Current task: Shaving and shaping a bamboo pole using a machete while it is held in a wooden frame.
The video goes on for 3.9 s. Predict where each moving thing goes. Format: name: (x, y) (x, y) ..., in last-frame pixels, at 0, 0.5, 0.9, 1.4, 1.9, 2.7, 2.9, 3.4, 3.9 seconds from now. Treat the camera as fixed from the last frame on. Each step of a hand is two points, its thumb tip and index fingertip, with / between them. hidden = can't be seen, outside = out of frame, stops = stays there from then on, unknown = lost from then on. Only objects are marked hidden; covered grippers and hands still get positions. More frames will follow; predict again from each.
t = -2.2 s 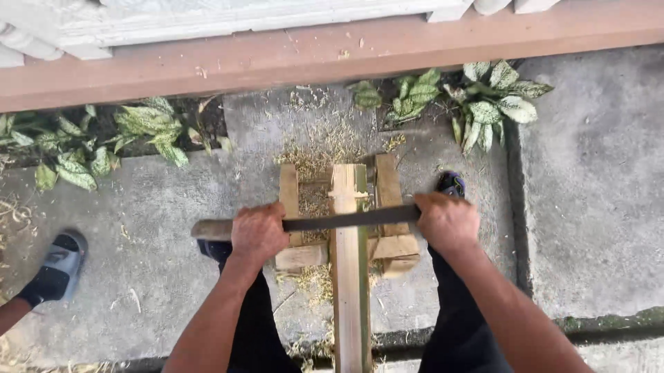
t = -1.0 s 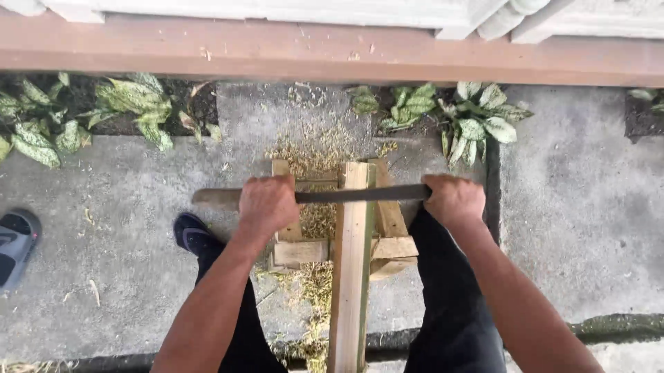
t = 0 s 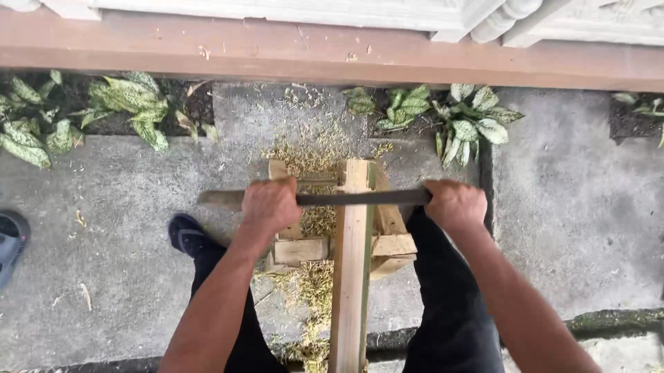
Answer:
machete with wooden handle: (330, 200) (329, 152) (330, 164) (325, 223) (330, 206) (330, 205) (328, 194) (324, 209) (319, 214)
left hand: (295, 199)/(287, 193) (296, 163)/(289, 160) (291, 165)/(289, 168) (286, 211)/(279, 213) (293, 202)/(287, 199) (287, 203)/(288, 199) (291, 189)/(289, 190) (288, 203)/(280, 204) (281, 175)/(281, 170)
right hand: (429, 194)/(426, 193) (440, 154)/(435, 156) (432, 146)/(441, 155) (433, 212)/(421, 201) (434, 197)/(429, 195) (424, 188)/(424, 193) (421, 195)/(421, 198) (429, 199)/(426, 191) (429, 192)/(427, 191)

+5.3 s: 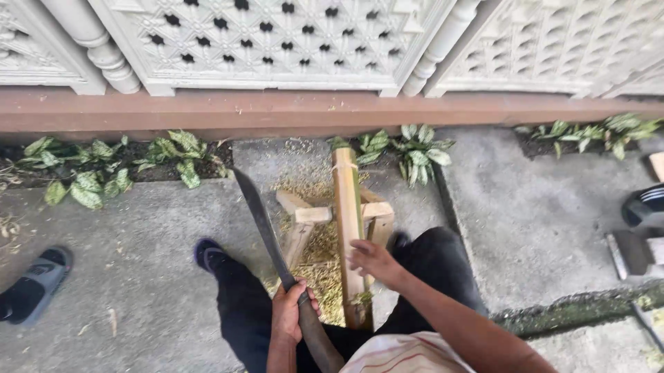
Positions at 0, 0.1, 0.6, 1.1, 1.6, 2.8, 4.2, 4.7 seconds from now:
machete with wooden handle: (281, 267) (295, 264) (299, 232) (303, 153) (307, 145) (308, 147) (308, 248) (305, 223)
partly shaved green bamboo pole: (351, 236) (348, 241) (334, 217) (326, 214) (323, 217) (332, 216) (346, 218) (331, 215)
left hand: (304, 282)/(304, 280) (315, 282)/(314, 280) (322, 257)/(316, 254) (318, 168)/(303, 162) (325, 160)/(302, 133) (325, 162)/(304, 134) (317, 267)/(313, 260) (310, 235)/(315, 249)
right hand: (350, 254)/(353, 244) (334, 233)/(338, 224) (348, 229)/(349, 230) (320, 286)/(333, 270) (318, 293)/(325, 274) (330, 288)/(350, 264) (341, 269)/(358, 254) (333, 264)/(354, 252)

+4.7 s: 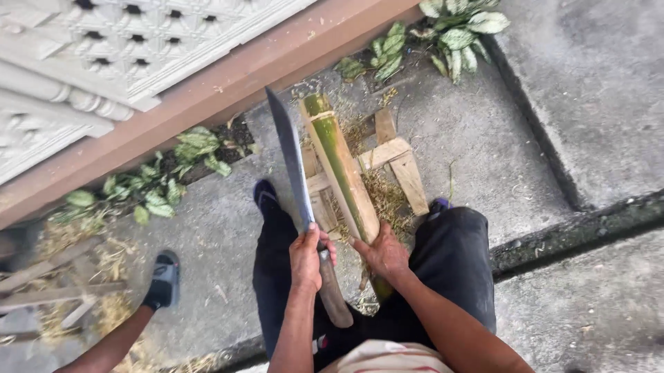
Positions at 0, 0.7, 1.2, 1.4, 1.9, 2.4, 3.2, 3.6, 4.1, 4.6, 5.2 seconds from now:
machete with wooden handle: (306, 210) (290, 141) (288, 135) (286, 132) (288, 135) (303, 164) (340, 264) (319, 237) (285, 138) (304, 174) (320, 266)
partly shaved green bamboo pole: (347, 189) (338, 199) stops
left hand: (312, 222)/(323, 234) (279, 153)/(273, 166) (278, 139)/(270, 150) (277, 139)/(273, 147) (280, 138)/(276, 144) (295, 169)/(284, 179) (334, 270)/(318, 277) (311, 245)/(300, 254) (281, 142)/(271, 155) (295, 181)/(284, 194) (311, 271)/(297, 278)
right hand: (353, 243)/(383, 223) (339, 108)/(327, 67) (346, 111)/(356, 91) (342, 112)/(355, 94) (342, 115)/(359, 86) (354, 145)/(373, 123) (393, 245)/(407, 221) (372, 222)/(388, 201) (335, 120)/(356, 94) (353, 157)/(379, 141) (374, 258)/(390, 238)

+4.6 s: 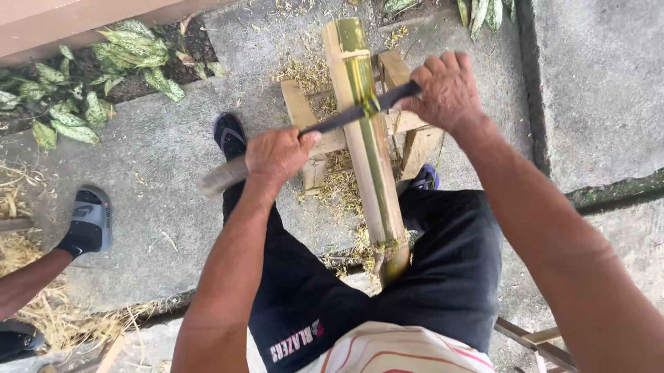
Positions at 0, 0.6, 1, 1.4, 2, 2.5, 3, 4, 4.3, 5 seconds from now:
machete with wooden handle: (327, 124) (345, 239) (320, 72) (338, 136) (322, 96) (348, 230) (329, 113) (315, 77) (337, 167) (323, 117)
left hand: (320, 135)/(298, 148) (337, 246)/(313, 251) (312, 79)/(295, 94) (327, 144)/(305, 158) (310, 104)/(291, 124) (340, 237)/(317, 244) (321, 119)/(301, 128) (305, 93)/(283, 106) (323, 177)/(302, 184) (314, 127)/(293, 138)
right hand: (393, 108)/(424, 89) (410, 232)/(427, 210) (392, 59)/(416, 31) (402, 119)/(426, 95) (389, 85)/(419, 68) (416, 224)/(433, 200) (397, 104)/(424, 78) (385, 62)/(408, 32) (402, 153)/(424, 139) (394, 103)/(420, 88)

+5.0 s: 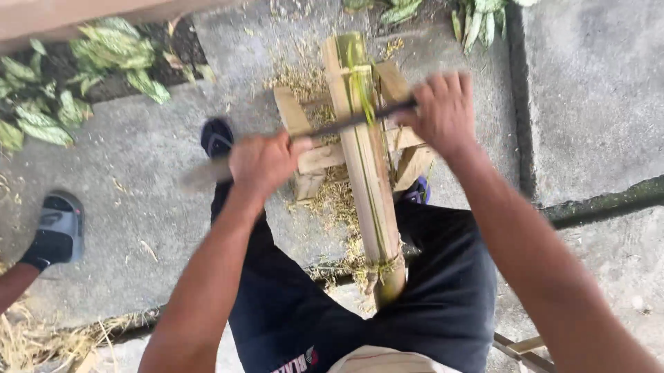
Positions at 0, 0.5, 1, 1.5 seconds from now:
machete with wooden handle: (320, 132) (313, 146) (302, 90) (304, 104)
left hand: (312, 143)/(289, 152) (301, 155)/(278, 170) (296, 100)/(274, 110) (298, 119)/(275, 128)
right hand: (392, 119)/(418, 103) (388, 132)/(411, 117) (382, 71)/(404, 42) (381, 80)/(405, 62)

